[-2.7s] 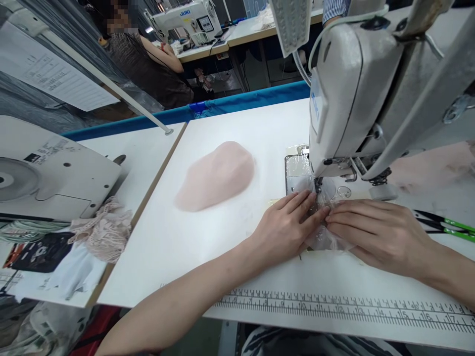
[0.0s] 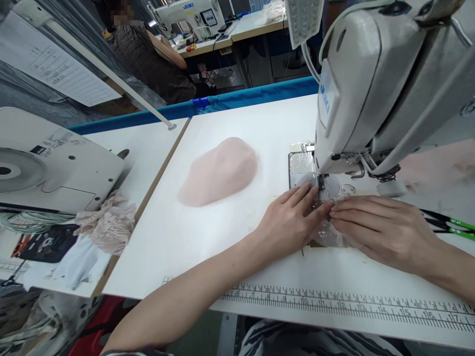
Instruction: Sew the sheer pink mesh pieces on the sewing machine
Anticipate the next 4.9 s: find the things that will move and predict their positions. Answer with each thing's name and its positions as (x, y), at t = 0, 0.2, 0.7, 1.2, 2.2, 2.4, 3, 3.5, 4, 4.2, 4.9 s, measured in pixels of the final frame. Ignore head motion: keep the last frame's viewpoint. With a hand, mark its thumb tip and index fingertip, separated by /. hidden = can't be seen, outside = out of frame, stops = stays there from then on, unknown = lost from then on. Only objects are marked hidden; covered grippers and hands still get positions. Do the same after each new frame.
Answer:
sheer pink mesh piece: (325, 210) (325, 210) (326, 206) (325, 202) (321, 189) (321, 188) (320, 181) (319, 175) (314, 176) (296, 178) (299, 237)
left hand: (324, 221)/(330, 202) (325, 221)/(329, 200) (323, 219)/(329, 198) (318, 221)/(326, 203) (318, 214)/(324, 198) (320, 221)/(323, 203) (317, 213)/(319, 195) (316, 200)/(317, 184) (306, 195)/(307, 184) (309, 205)/(310, 208) (271, 202)/(258, 196)
right hand: (344, 222)/(332, 222) (344, 221)/(332, 221) (344, 217)/(331, 218) (342, 221)/(328, 220) (341, 212)/(327, 208) (339, 217)/(327, 210) (335, 208)/(327, 197) (335, 204)/(331, 189) (349, 200)/(335, 187) (341, 214)/(325, 196) (337, 244)/(315, 241)

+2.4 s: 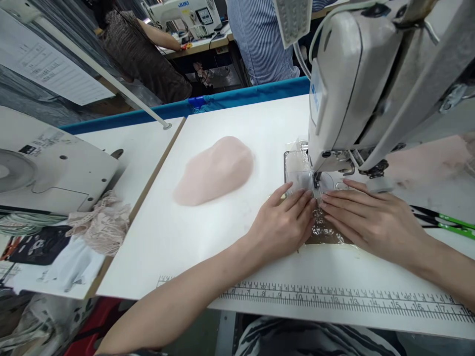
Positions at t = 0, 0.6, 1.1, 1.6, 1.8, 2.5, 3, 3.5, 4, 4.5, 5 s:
sheer pink mesh piece: (315, 186) (315, 179) (313, 173) (308, 174) (291, 176) (294, 235) (302, 242) (311, 228) (308, 231) (305, 228) (306, 227)
left hand: (314, 218)/(317, 201) (312, 210)/(313, 193) (311, 198)/(312, 182) (301, 193)/(302, 183) (303, 203)/(305, 206) (266, 201)/(253, 194) (273, 215)/(270, 221) (295, 193)/(302, 170) (301, 213)/(304, 186) (294, 205)/(304, 184) (290, 201)/(298, 173)
right hand: (332, 214)/(322, 208) (329, 205)/(322, 195) (329, 202)/(325, 187) (342, 198)/(329, 185) (335, 211)/(319, 194) (330, 241)/(308, 238) (331, 242)/(323, 242) (327, 241)/(333, 237) (325, 245)/(338, 243) (325, 246)/(338, 246) (325, 248)/(341, 249)

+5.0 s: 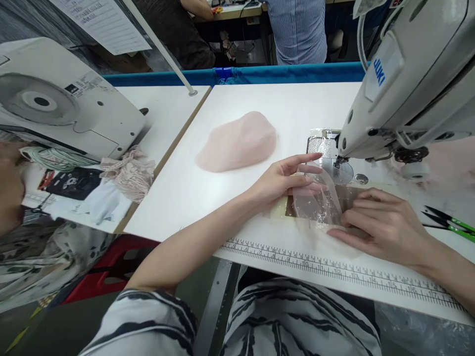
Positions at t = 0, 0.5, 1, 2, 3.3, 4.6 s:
sheer pink mesh piece: (321, 206) (320, 208) (329, 207) (330, 225) (328, 225) (321, 228)
green and black thread snips: (451, 222) (451, 222) (451, 222) (451, 222) (462, 236) (373, 233)
left hand: (311, 179)/(323, 156) (312, 177)/(322, 157) (326, 188)/(336, 153) (338, 232)/(341, 223) (341, 221)/(344, 222) (339, 222)/(345, 226)
right hand: (335, 227)/(350, 230) (333, 228)/(348, 230) (347, 205)/(345, 179) (345, 200)/(355, 220) (465, 246)/(448, 220) (371, 238)/(347, 210)

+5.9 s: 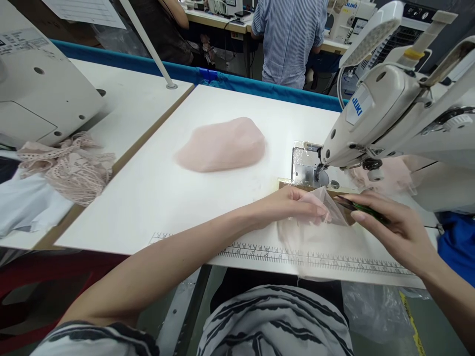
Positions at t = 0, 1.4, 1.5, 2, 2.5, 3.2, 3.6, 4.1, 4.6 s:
sheer pink mesh piece: (315, 222) (327, 237) (326, 235) (321, 238) (321, 239) (319, 235) stops
green and black thread snips: (360, 209) (401, 226) (392, 228) (395, 204) (387, 207) (376, 217) (371, 218) (377, 217) (367, 225)
left hand: (329, 214)/(331, 223) (334, 222)/(329, 236) (337, 223)/(326, 235) (334, 222)/(325, 238) (337, 223)/(323, 238) (326, 220)/(324, 233) (326, 219)/(322, 232) (332, 220)/(322, 232) (327, 219)/(322, 230)
right hand: (348, 217)/(336, 196) (345, 224)/(340, 215) (337, 223)/(333, 216) (348, 202)/(345, 211) (348, 204)/(341, 212) (348, 221)/(342, 202) (346, 221)/(343, 204) (350, 216)/(340, 203) (345, 226)/(335, 208)

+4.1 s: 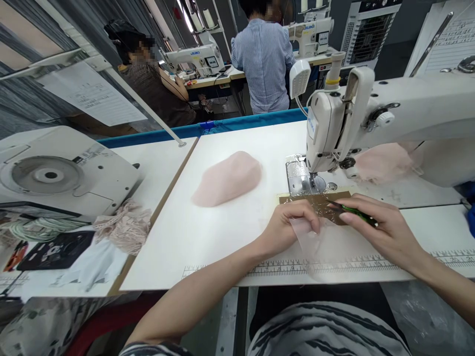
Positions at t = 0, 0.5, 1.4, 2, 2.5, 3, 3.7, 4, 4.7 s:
sheer pink mesh piece: (315, 240) (312, 240) (319, 236) (323, 222) (322, 224) (322, 225) (320, 225) (313, 221) (313, 213)
green and black thread snips: (354, 213) (349, 221) (357, 229) (358, 200) (351, 197) (374, 192) hidden hidden hidden
left hand: (323, 223)/(317, 237) (319, 223)/(316, 235) (321, 216)/(322, 207) (327, 228)/(326, 221) (330, 236)/(330, 232) (327, 226)/(332, 229) (313, 202)/(330, 220) (305, 193)/(330, 210) (294, 188)/(321, 191)
right hand: (341, 215)/(331, 205) (341, 226)/(328, 211) (328, 245)/(328, 223) (338, 200)/(334, 199) (331, 196)/(329, 197) (353, 190)/(345, 192) unknown

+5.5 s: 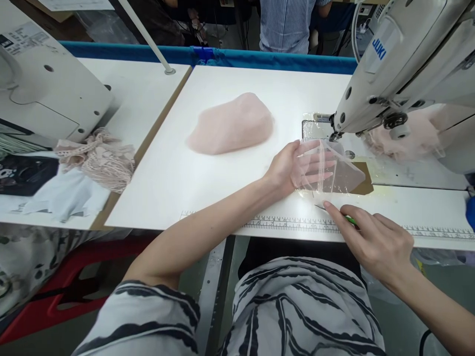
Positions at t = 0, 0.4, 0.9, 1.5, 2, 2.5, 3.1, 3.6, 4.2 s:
right hand: (346, 218)/(322, 207) (348, 219)/(322, 207) (346, 211)/(326, 201) (345, 209)/(326, 200) (345, 216)/(335, 201) (352, 216)/(324, 208) (355, 216)/(328, 207) (344, 230)/(335, 208) (340, 221)/(328, 208)

